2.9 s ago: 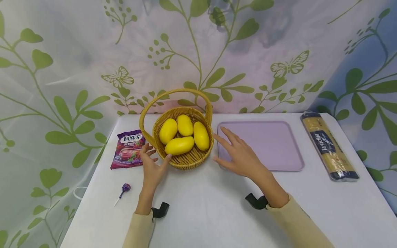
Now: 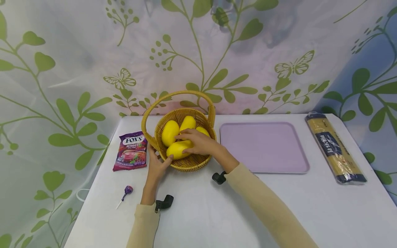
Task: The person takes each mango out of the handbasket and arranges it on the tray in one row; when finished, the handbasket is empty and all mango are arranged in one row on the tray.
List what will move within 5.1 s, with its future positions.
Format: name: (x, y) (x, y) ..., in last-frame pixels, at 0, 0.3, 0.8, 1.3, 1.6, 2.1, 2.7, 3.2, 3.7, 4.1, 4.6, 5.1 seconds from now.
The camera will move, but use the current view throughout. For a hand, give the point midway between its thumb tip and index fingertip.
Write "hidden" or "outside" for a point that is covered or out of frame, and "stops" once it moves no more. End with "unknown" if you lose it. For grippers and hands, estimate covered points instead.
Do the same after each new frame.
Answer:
yellow mango: (179, 149) (178, 151) (179, 151) (177, 149) (177, 147) (184, 139) (215, 138) (235, 138) stops
right hand: (181, 146) (181, 151) (182, 152) (181, 151) (181, 148) (187, 141) (218, 141) (237, 141) stops

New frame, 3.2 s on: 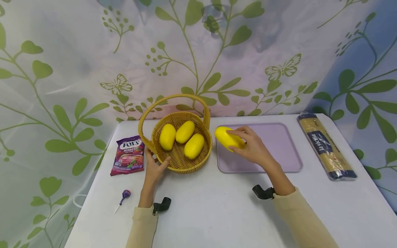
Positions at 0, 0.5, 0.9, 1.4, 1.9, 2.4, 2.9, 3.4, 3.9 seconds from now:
right hand: (232, 141) (232, 139) (233, 139) (231, 139) (231, 140) (228, 138) (201, 141) (187, 148) (186, 150)

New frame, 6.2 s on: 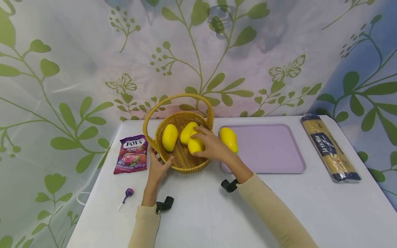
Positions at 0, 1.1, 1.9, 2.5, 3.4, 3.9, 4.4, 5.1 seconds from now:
yellow mango: (196, 143) (214, 137) (247, 131) (252, 136) (249, 139) stops
right hand: (195, 146) (215, 144) (249, 136) (253, 140) (249, 143) stops

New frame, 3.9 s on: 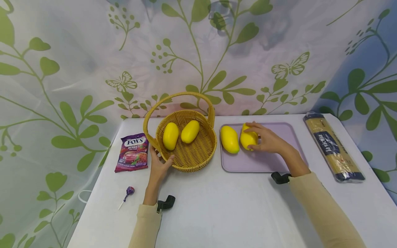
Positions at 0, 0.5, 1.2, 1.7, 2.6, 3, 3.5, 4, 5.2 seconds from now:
yellow mango: (190, 132) (190, 132) (190, 132) (190, 132) (190, 132) (190, 132) (190, 132) (189, 132) (189, 140)
right hand: (250, 141) (248, 142) (250, 142) (247, 138) (213, 144) (197, 146) (189, 141) (187, 138) (189, 144)

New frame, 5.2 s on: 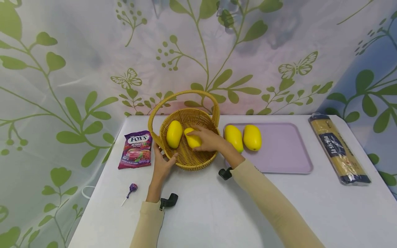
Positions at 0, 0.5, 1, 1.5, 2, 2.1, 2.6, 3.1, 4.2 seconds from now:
yellow mango: (193, 138) (193, 138) (193, 138) (199, 135) (208, 138) (211, 139) (228, 140) (249, 136) (272, 132)
right hand: (193, 142) (193, 143) (192, 142) (197, 140) (206, 144) (209, 145) (226, 147) (248, 142) (271, 135)

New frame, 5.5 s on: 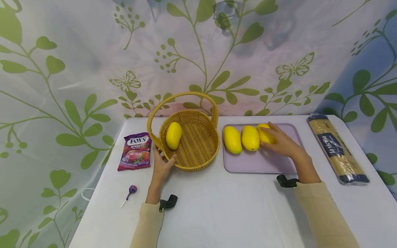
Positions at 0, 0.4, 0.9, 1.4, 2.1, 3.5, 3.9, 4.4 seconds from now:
right hand: (265, 137) (265, 136) (258, 132) (227, 141) (202, 147) (179, 143) (177, 141) (175, 142)

